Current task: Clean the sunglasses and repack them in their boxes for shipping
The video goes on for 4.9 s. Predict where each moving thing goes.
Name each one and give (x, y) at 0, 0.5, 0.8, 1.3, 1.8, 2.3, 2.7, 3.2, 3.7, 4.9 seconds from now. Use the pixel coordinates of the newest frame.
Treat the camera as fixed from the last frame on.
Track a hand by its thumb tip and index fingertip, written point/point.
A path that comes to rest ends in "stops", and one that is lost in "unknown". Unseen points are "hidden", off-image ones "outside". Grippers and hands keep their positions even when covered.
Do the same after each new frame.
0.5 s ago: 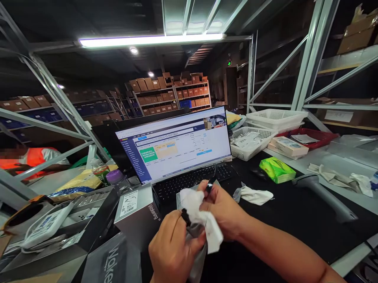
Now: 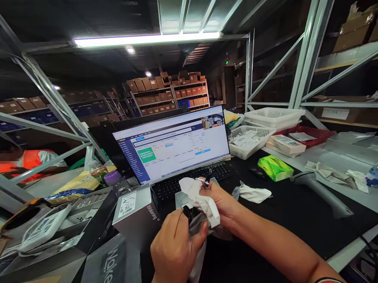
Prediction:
dark thin-framed sunglasses: (197, 200) (196, 199) (187, 206) (186, 205) (186, 207) (181, 198) (186, 187) (177, 191) (181, 173) (191, 224)
white cleaning wipe: (201, 200) (197, 211) (195, 218) (193, 214) (196, 230) (193, 214) (184, 211) (179, 217) (198, 183) (206, 216)
left hand: (204, 222)/(189, 221) (204, 224)/(188, 218) (196, 224)/(180, 217) (198, 223)/(183, 217) (192, 227)/(180, 221) (183, 219)/(177, 214) (193, 219)/(184, 219) (177, 220)/(175, 217) (170, 213)/(166, 199) (180, 220)/(183, 210)

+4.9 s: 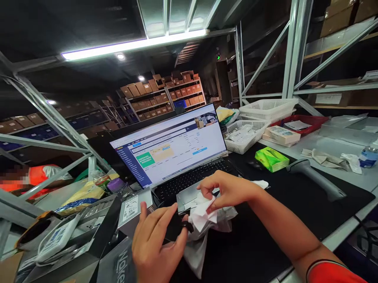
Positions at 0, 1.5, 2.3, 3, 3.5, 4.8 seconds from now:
dark thin-framed sunglasses: (188, 220) (188, 211) (185, 223) (166, 188) (165, 194) (186, 190)
white cleaning wipe: (201, 211) (195, 221) (210, 223) (189, 201) (182, 217) (191, 192)
left hand: (179, 217)/(179, 208) (182, 220)/(188, 212) (176, 220)/(182, 211) (190, 220)/(166, 198) (185, 220)/(163, 198) (190, 223)/(189, 198)
right hand: (206, 217)/(214, 201) (200, 222)/(204, 215) (210, 227)/(217, 217) (186, 205)/(204, 194) (186, 223)/(196, 214) (188, 195)/(206, 186)

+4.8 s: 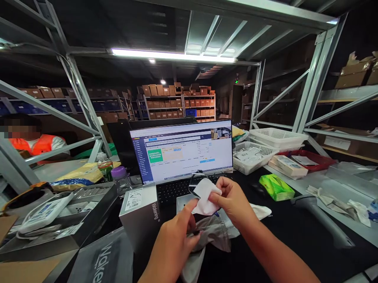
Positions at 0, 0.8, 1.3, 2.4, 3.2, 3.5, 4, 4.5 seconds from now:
dark thin-framed sunglasses: (194, 194) (199, 194) (193, 196) (195, 201) (192, 201) (189, 202) (186, 200) (170, 193)
white cleaning wipe: (206, 197) (212, 195) (215, 177) (193, 213) (215, 199) (193, 197) (192, 194) (205, 185)
left hand: (192, 231)/(198, 203) (187, 235)/(203, 207) (199, 228)/(194, 198) (205, 235)/(193, 195) (204, 227)/(188, 195) (200, 228)/(188, 194) (197, 228)/(187, 193) (191, 210)/(168, 188)
right hand: (204, 198)/(219, 194) (214, 194)/(223, 191) (216, 177)/(219, 170) (198, 210)/(191, 205) (219, 195)/(213, 197) (206, 212)/(188, 209) (206, 206)/(187, 200) (212, 187)/(206, 181)

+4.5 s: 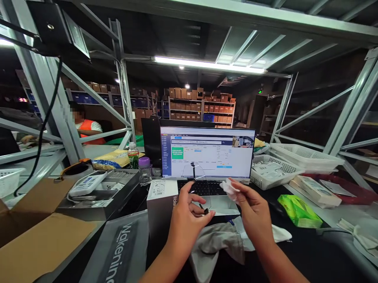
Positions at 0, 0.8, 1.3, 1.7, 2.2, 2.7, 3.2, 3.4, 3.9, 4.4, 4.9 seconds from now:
dark thin-framed sunglasses: (194, 189) (204, 190) (215, 227) (210, 206) (212, 205) (214, 202) (211, 199) (214, 205) (222, 205) (222, 208) (210, 203)
white cleaning wipe: (229, 189) (220, 203) (233, 214) (249, 183) (231, 189) (239, 182) (232, 201) (224, 207) (235, 202) (228, 205) (264, 181)
left hand: (212, 209)/(192, 184) (217, 227)/(202, 186) (200, 222)/(213, 202) (200, 206)/(202, 196) (201, 206)/(204, 193) (206, 205)/(205, 192) (204, 205)/(202, 195) (208, 208)/(204, 195) (209, 212)/(212, 199) (211, 212)/(211, 200) (203, 203)/(203, 192)
right hand: (236, 191)/(230, 185) (222, 202)/(224, 202) (230, 216)/(228, 220) (246, 194)/(239, 187) (227, 202)/(215, 189) (235, 190)/(225, 180) (226, 198)/(221, 191) (217, 214)/(217, 203) (226, 206)/(225, 194) (223, 207)/(223, 198) (250, 182)/(254, 180)

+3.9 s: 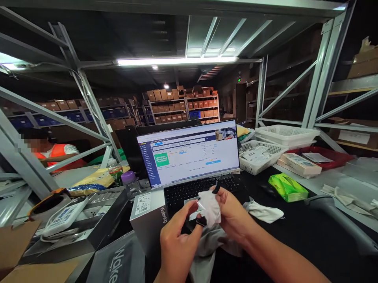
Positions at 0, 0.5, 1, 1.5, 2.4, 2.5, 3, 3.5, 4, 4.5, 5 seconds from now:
dark thin-framed sunglasses: (206, 208) (206, 211) (195, 208) (188, 223) (195, 205) (197, 206) (203, 213) (210, 218) (208, 214) (207, 199) (199, 205)
white cleaning wipe: (209, 208) (203, 212) (232, 180) (192, 212) (194, 208) (204, 193) (262, 178) (286, 211) stops
left hand: (195, 218)/(195, 204) (196, 217)/(195, 205) (187, 210)/(186, 198) (191, 216)/(197, 201) (188, 214)/(190, 198) (188, 213)/(189, 198) (189, 223)/(194, 202) (194, 223)/(199, 203) (193, 220)/(187, 192) (190, 212)/(195, 208) (183, 219)/(184, 219)
right hand: (207, 210)/(208, 195) (204, 212)/(206, 199) (230, 177)/(235, 173) (200, 218)/(187, 217) (201, 219)/(187, 217) (209, 201)/(198, 199) (265, 177)/(261, 176) (266, 182)/(266, 179) (223, 196)/(215, 199) (221, 179)/(220, 183) (210, 203)/(211, 200)

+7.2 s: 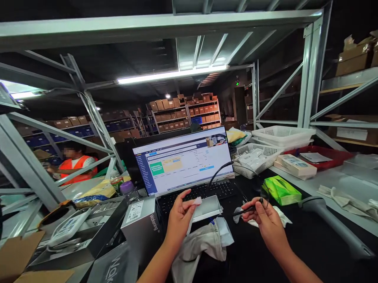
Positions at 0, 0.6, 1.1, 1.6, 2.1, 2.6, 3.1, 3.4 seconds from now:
dark thin-framed sunglasses: (239, 177) (227, 190) (216, 197) (217, 198) (210, 212) (240, 203) (240, 186) (241, 185)
grey cloth pouch: (198, 248) (198, 248) (198, 248) (198, 248) (198, 248) (215, 244) (185, 252) (205, 223)
clear plastic bag with a small blue tool: (223, 232) (223, 232) (223, 232) (223, 232) (223, 232) (223, 229) (203, 220) (209, 205)
translucent white protective strip: (194, 209) (192, 218) (190, 232) (193, 239) (207, 221) (238, 200) (244, 191) (245, 190)
left hand: (197, 203)/(193, 191) (195, 209)/(199, 210) (190, 211)/(196, 213) (195, 215)/(198, 222) (193, 219)/(194, 219) (215, 229)/(210, 226) (188, 212)/(193, 211) (190, 218)/(198, 221)
right hand: (256, 202)/(252, 204) (246, 210)/(242, 216) (239, 217)/(236, 224) (240, 216)/(236, 221) (229, 239)/(231, 238) (253, 197)/(255, 197) (258, 192)/(258, 194) (259, 193)/(259, 195)

